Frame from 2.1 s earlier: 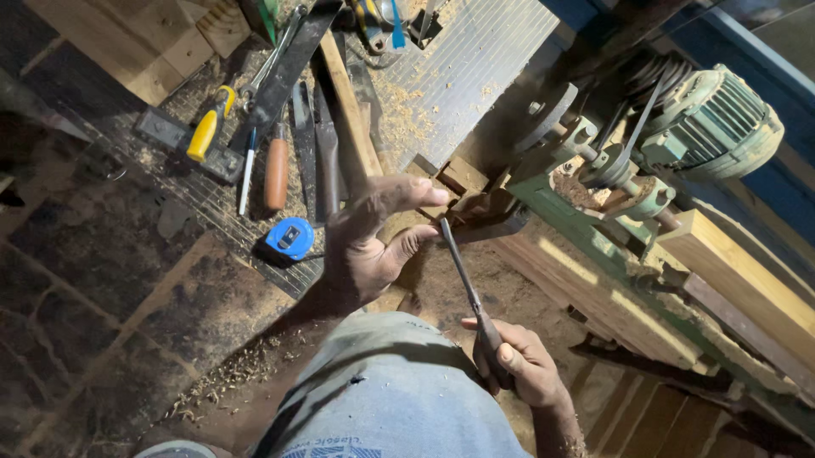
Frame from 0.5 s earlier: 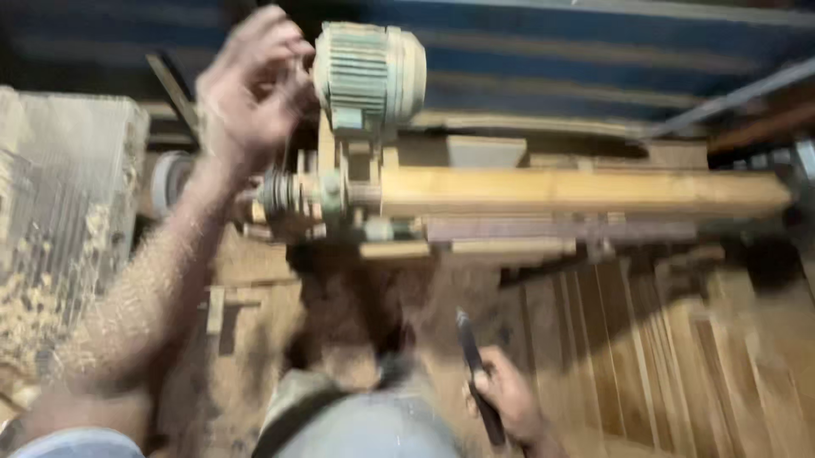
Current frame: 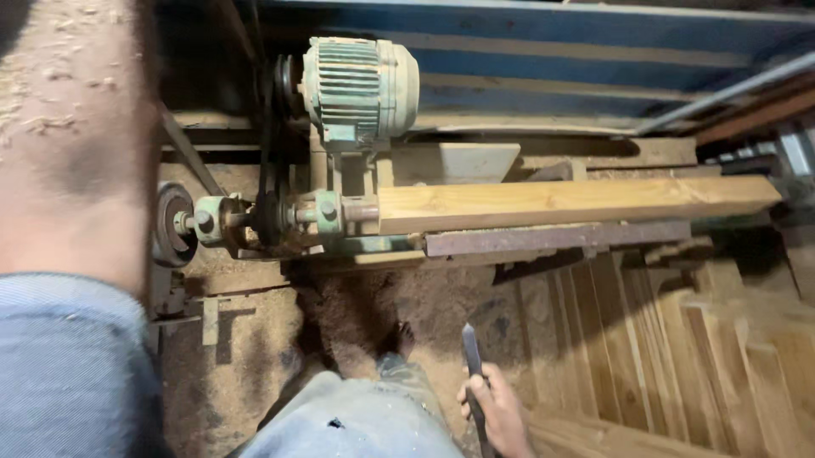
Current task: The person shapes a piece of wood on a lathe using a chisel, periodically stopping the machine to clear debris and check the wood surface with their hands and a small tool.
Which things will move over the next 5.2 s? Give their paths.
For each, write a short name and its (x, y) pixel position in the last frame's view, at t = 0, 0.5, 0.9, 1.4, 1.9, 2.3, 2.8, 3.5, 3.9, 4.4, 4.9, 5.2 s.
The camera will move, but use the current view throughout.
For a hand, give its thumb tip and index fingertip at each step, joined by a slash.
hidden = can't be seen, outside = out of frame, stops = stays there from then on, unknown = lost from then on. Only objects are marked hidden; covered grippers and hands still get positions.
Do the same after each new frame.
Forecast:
long metal turning chisel with dark handle: (478, 392) (444, 381) (477, 334) (490, 299) (486, 299) (484, 299) (486, 296) (477, 298) (482, 299) stops
right hand: (476, 381)/(468, 376) (438, 372)/(440, 351) (474, 344)/(468, 340) (489, 281)/(476, 287) (487, 279)/(474, 285) (485, 280)/(472, 282) (486, 276)/(472, 285) (477, 282)/(465, 280) (483, 282)/(473, 282) (489, 276)/(475, 280) (490, 274)/(476, 282) (488, 287)/(479, 280)

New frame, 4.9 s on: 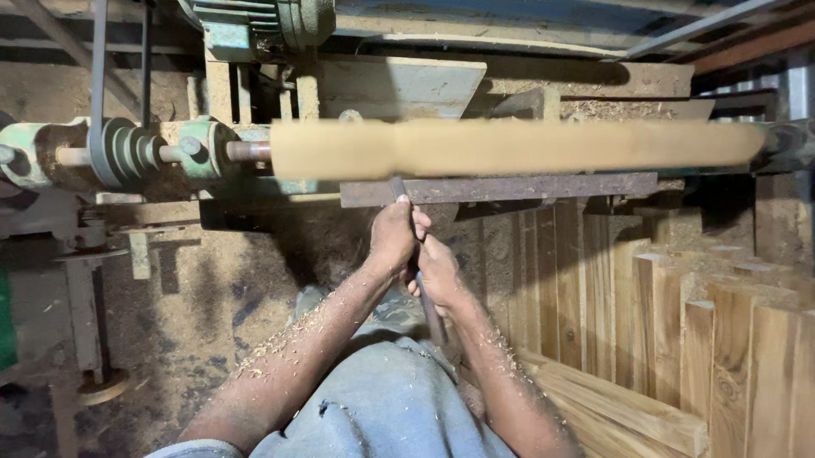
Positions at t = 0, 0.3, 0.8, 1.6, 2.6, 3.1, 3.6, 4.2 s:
long metal turning chisel with dark handle: (416, 261) (411, 263) (415, 262) (425, 262) (418, 259) (423, 253) (399, 256) (421, 252)
left hand: (401, 197)/(418, 215) (420, 201)/(430, 227) (415, 200)/(426, 227) (406, 197)/(424, 219) (409, 198)/(424, 226) (398, 196)/(422, 218) (409, 198)/(421, 221) (399, 195)/(421, 219)
right hand: (416, 236)/(400, 243) (413, 250)/(404, 241) (415, 257)/(405, 243) (418, 235)/(404, 238) (416, 242)/(404, 242) (418, 231)/(404, 238) (400, 250)/(397, 229) (413, 232)/(402, 241)

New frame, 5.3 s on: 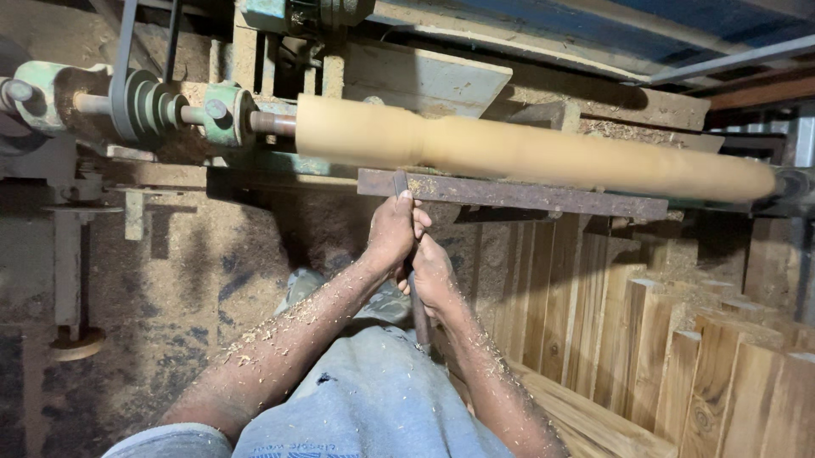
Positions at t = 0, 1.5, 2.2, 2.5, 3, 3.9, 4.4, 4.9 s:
left hand: (405, 194)/(419, 206) (413, 193)/(426, 204) (413, 194)/(426, 215) (420, 194)/(427, 226) (418, 194)/(430, 222) (410, 196)/(421, 208) (409, 193)/(423, 219) (411, 192)/(424, 217)

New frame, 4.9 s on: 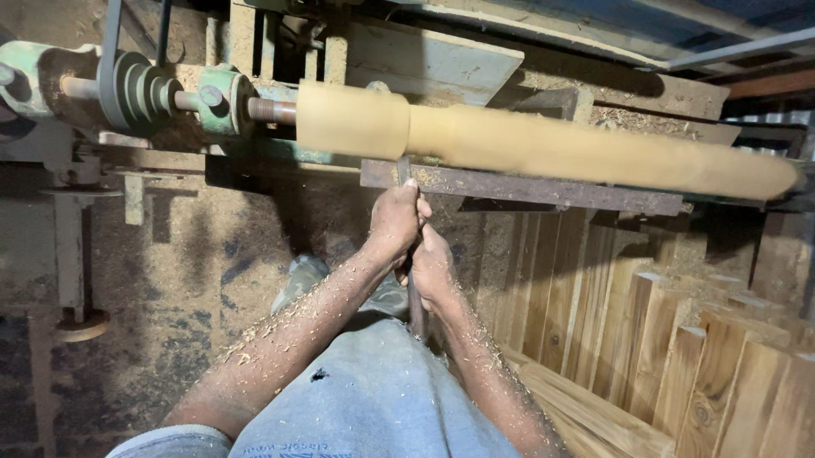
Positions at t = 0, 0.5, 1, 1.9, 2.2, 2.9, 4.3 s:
long metal turning chisel with dark handle: (411, 247) (406, 247) (400, 245) (411, 247) (407, 245) (423, 250) (431, 253)
left hand: (409, 182)/(423, 209) (411, 181)/(422, 208) (415, 185)/(424, 204) (418, 183)/(432, 215) (434, 188)/(439, 213) (421, 184)/(436, 213) (430, 187)/(443, 212)
right hand: (410, 229)/(398, 230) (407, 225)/(394, 228) (401, 234)/(392, 227) (413, 234)/(403, 222) (411, 230)/(402, 220) (419, 231)/(406, 231) (434, 232)/(417, 229)

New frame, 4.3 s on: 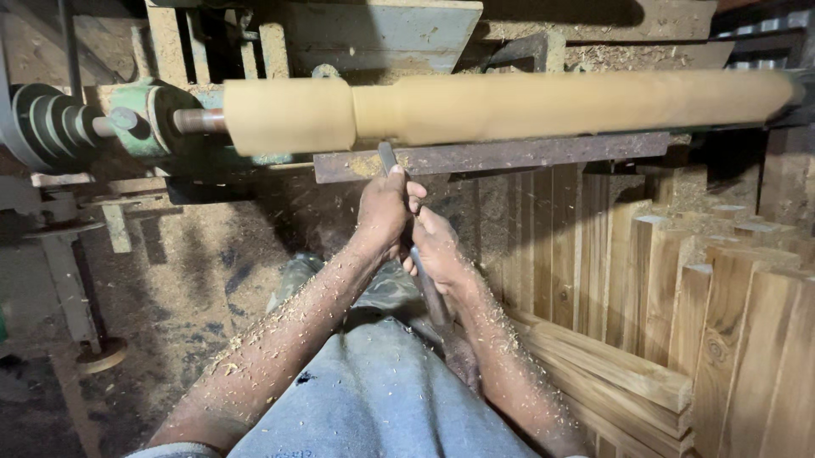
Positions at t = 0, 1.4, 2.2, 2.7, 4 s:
long metal turning chisel with dark handle: (411, 235) (409, 228) (393, 233) (402, 232) (414, 228)
right hand: (409, 214)/(393, 214) (407, 205)/(390, 210) (392, 210)/(377, 207) (404, 207)/(385, 210) (408, 201)/(397, 215)

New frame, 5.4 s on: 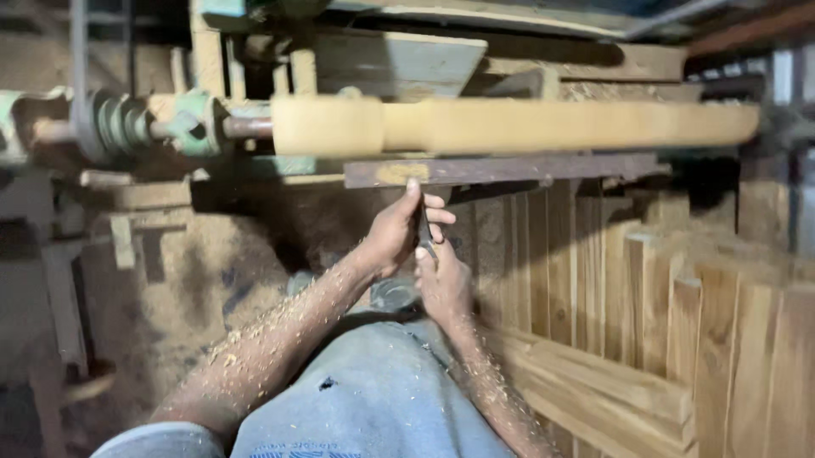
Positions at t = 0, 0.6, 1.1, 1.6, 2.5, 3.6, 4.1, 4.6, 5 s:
long metal turning chisel with dark handle: (427, 248) (561, 256) (596, 232) (588, 232) (599, 230) (592, 231) (602, 230) (602, 230) (595, 229)
left hand: (415, 188)/(438, 207) (572, 211)/(580, 222) (615, 185)/(622, 196) (604, 178)/(614, 194) (586, 177)/(599, 194) (593, 181)/(605, 196) (604, 179)/(615, 198) (594, 178)/(606, 197) (587, 177)/(601, 195)
right hand: (421, 252)/(423, 248) (566, 260)/(550, 259) (592, 236)/(585, 220) (580, 236)/(572, 226) (601, 225)/(592, 198) (587, 231)/(580, 213) (597, 223)/(587, 210) (600, 219)/(590, 203) (589, 225)/(580, 208)

